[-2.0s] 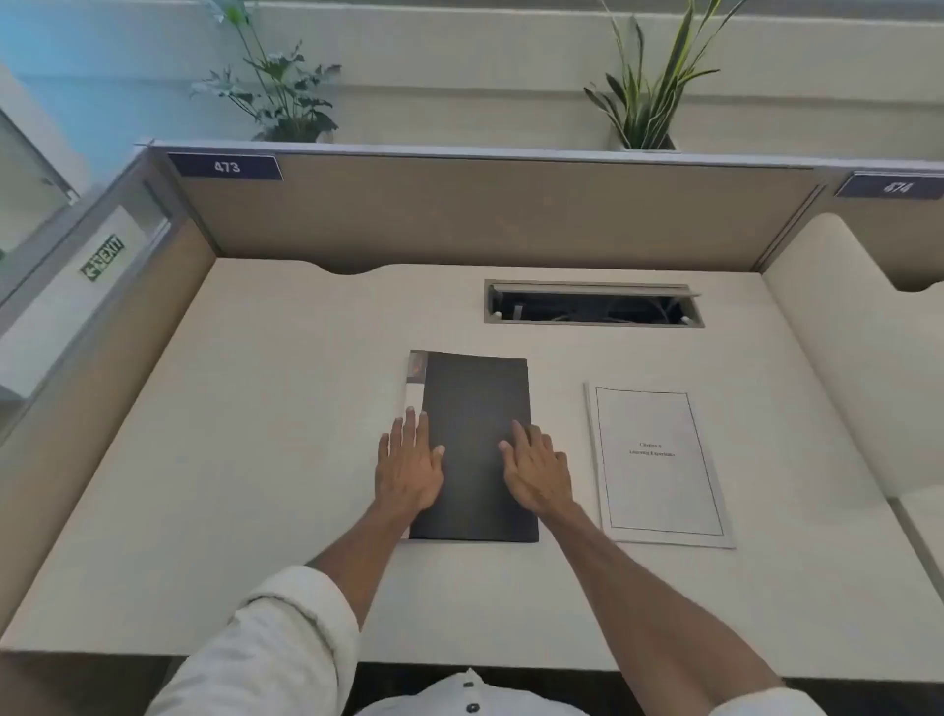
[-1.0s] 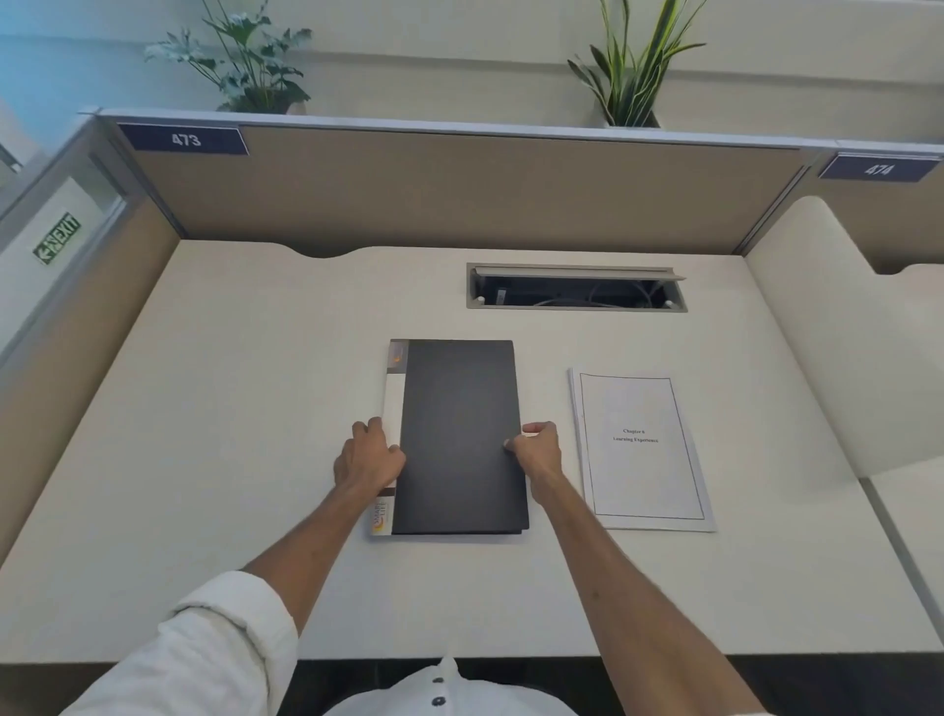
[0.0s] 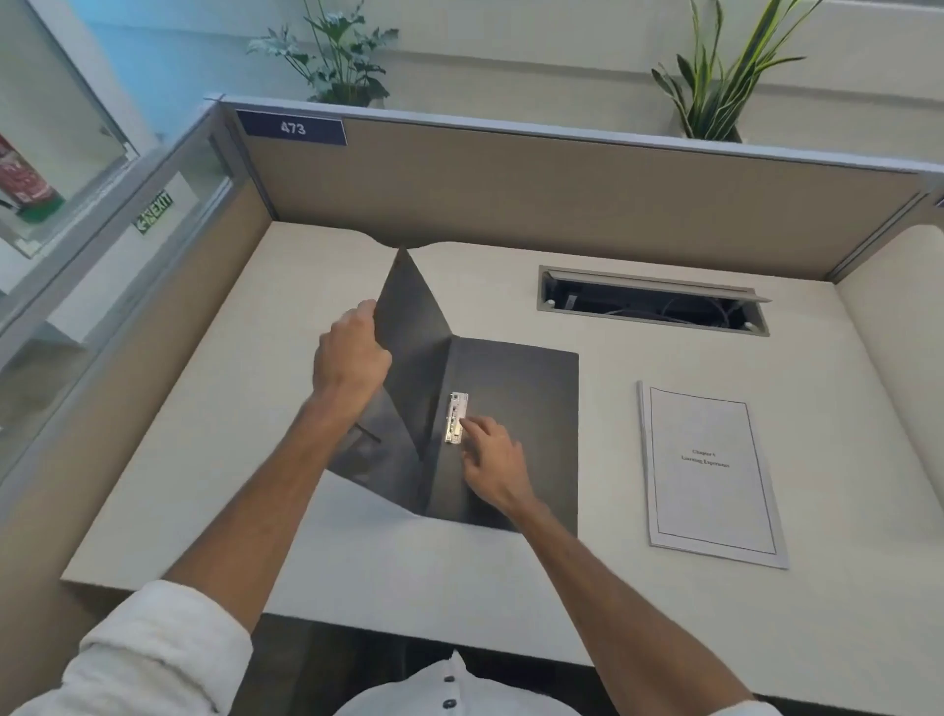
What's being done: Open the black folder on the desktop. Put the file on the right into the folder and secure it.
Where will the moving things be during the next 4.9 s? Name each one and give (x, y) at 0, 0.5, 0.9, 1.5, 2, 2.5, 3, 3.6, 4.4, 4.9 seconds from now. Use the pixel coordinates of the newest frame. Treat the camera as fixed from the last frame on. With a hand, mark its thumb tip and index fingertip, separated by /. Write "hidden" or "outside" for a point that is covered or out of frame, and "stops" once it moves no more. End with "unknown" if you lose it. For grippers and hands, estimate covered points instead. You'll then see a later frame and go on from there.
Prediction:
left hand: (368, 348)/(371, 311) (349, 395)/(313, 356) (372, 402)/(342, 371) (460, 444)/(449, 388) (462, 423)/(451, 376) (467, 381)/(467, 385) (459, 394)/(467, 375) (516, 396)/(513, 367) (661, 460)/(638, 427) (660, 467)/(640, 448)
right hand: (468, 455)/(461, 423) (478, 476)/(482, 435) (479, 477)/(482, 435) (499, 459)/(510, 417) (499, 458)/(510, 418) (501, 459)/(511, 419) (501, 459)/(512, 419) (553, 456)/(559, 416) (758, 498)/(771, 468) (753, 479)/(766, 480)

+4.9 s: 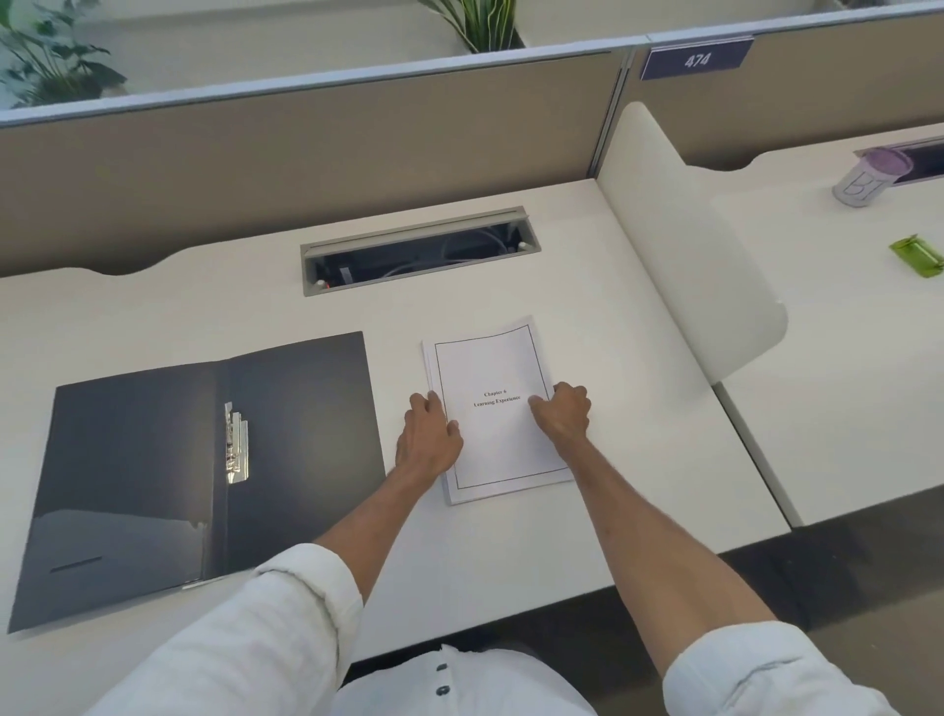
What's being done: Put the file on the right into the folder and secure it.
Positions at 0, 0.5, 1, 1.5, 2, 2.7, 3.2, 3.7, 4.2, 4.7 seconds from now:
white printed document stack: (496, 407) (491, 408) (381, 400) (306, 438) (298, 445) stops
left hand: (448, 422)/(431, 408) (436, 426)/(432, 414) (307, 421)/(316, 403) (217, 478)/(241, 467) (210, 484)/(229, 488) (217, 502)/(230, 513) (259, 552)/(222, 485) (268, 551)/(243, 474) (270, 546)/(251, 471) (269, 543)/(248, 472)
right hand: (538, 400)/(554, 395) (539, 402)/(540, 409) (427, 395)/(432, 403) (355, 432)/(351, 435) (339, 427)/(355, 425) (356, 438)/(367, 427) (363, 423)/(368, 416) (284, 382)/(276, 364) (281, 375)/(262, 366) (282, 378)/(263, 366)

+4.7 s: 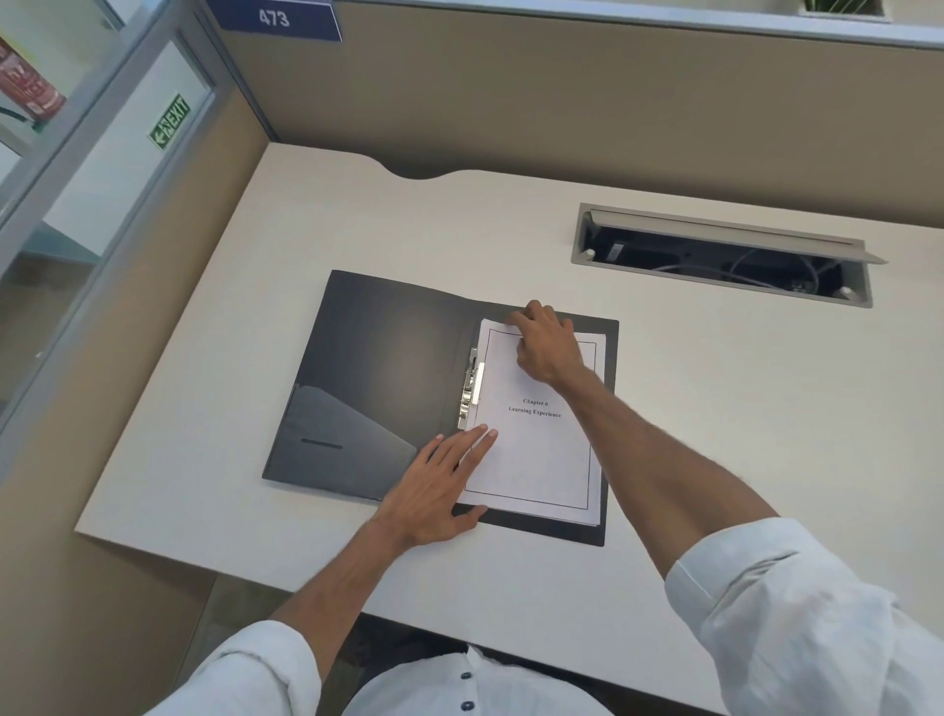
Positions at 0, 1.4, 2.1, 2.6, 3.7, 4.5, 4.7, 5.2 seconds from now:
left hand: (485, 506)/(489, 432) (468, 464)/(463, 451) (466, 470)/(464, 465) (465, 470)/(464, 461) (455, 407)/(450, 374) (459, 375)/(471, 346) (456, 373)/(472, 344) (461, 360)/(468, 357)
right hand: (531, 344)/(514, 323) (614, 485)/(600, 461) (621, 490)/(605, 475) (619, 489)/(604, 474) (527, 440)/(532, 392) stops

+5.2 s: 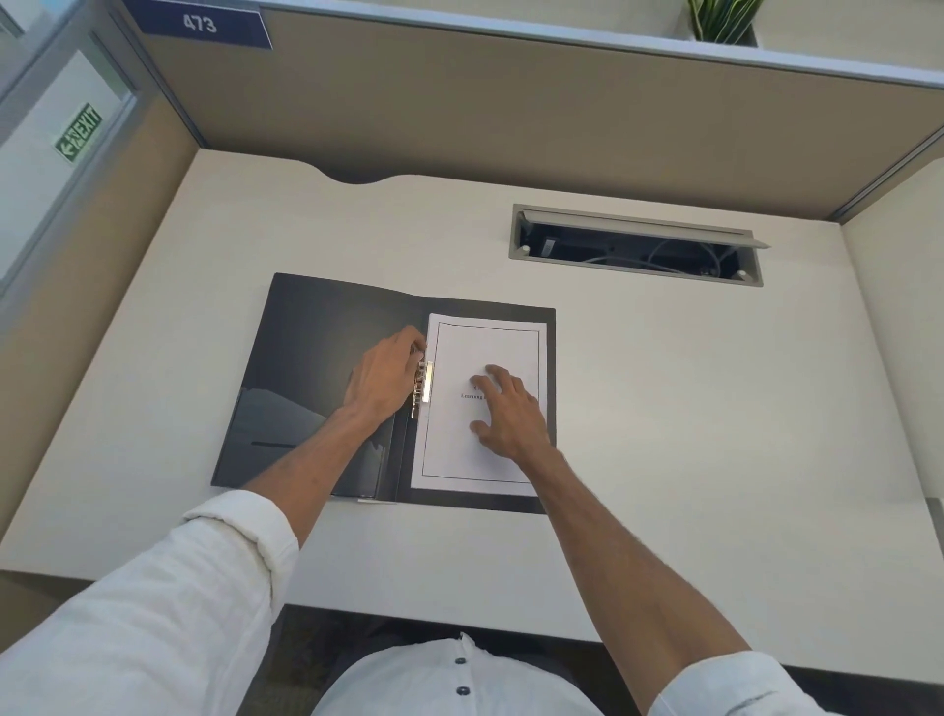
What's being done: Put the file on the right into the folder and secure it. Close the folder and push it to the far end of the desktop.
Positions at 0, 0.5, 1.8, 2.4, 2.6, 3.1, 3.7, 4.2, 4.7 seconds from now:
black folder: (398, 390) (398, 390) (398, 390) (404, 396) (395, 395) (384, 398) (480, 415) (499, 405) (488, 406)
left hand: (411, 351)/(418, 347) (407, 393)/(413, 389) (401, 405)/(381, 363) (266, 399)/(237, 371) (238, 394)/(228, 372) (245, 351)/(272, 327) (480, 394)/(484, 347) (479, 427)/(473, 388) (460, 439)/(456, 392)
right hand: (473, 426)/(477, 381) (473, 427)/(477, 382) (475, 425)/(478, 383) (362, 428)/(356, 387) (350, 433)/(350, 384) (338, 388)/(345, 353) (537, 339)/(505, 352) (549, 426)/(558, 387) (523, 440)/(528, 398)

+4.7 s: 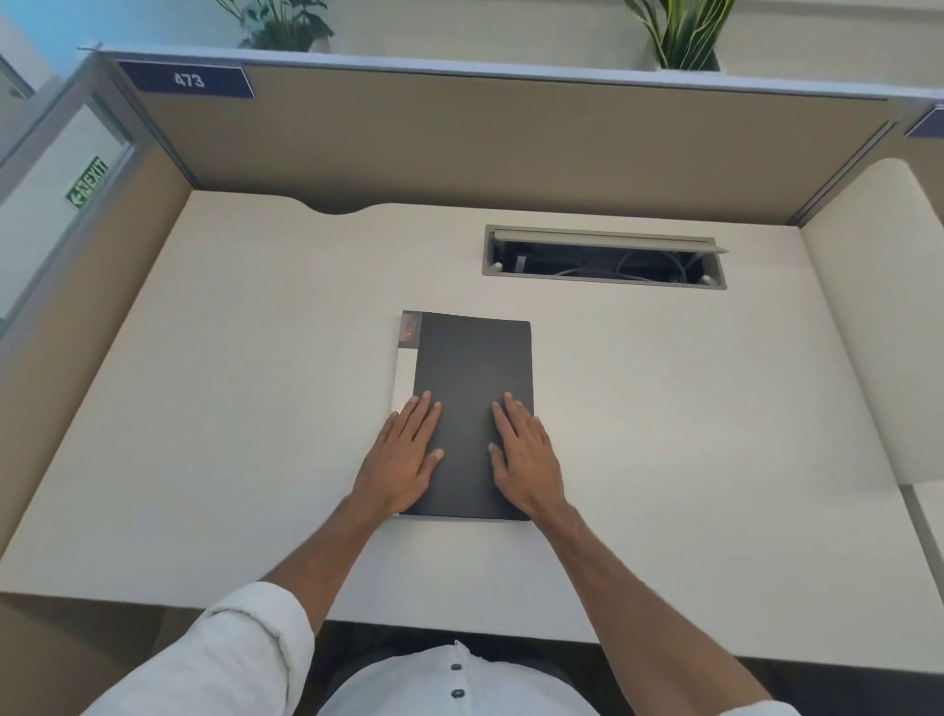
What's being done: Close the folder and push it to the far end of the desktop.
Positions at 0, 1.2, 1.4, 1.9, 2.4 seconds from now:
black folder: (463, 413) (400, 346) (402, 323) (411, 281) (416, 267)
left hand: (436, 446)/(432, 402) (365, 382)/(360, 343) (366, 357)/(362, 321) (372, 311)/(373, 277) (381, 295)/(381, 263)
right hand: (498, 445)/(502, 405) (412, 376)/(422, 338) (412, 353)/(423, 317) (418, 311)/(431, 279) (424, 296)/(437, 265)

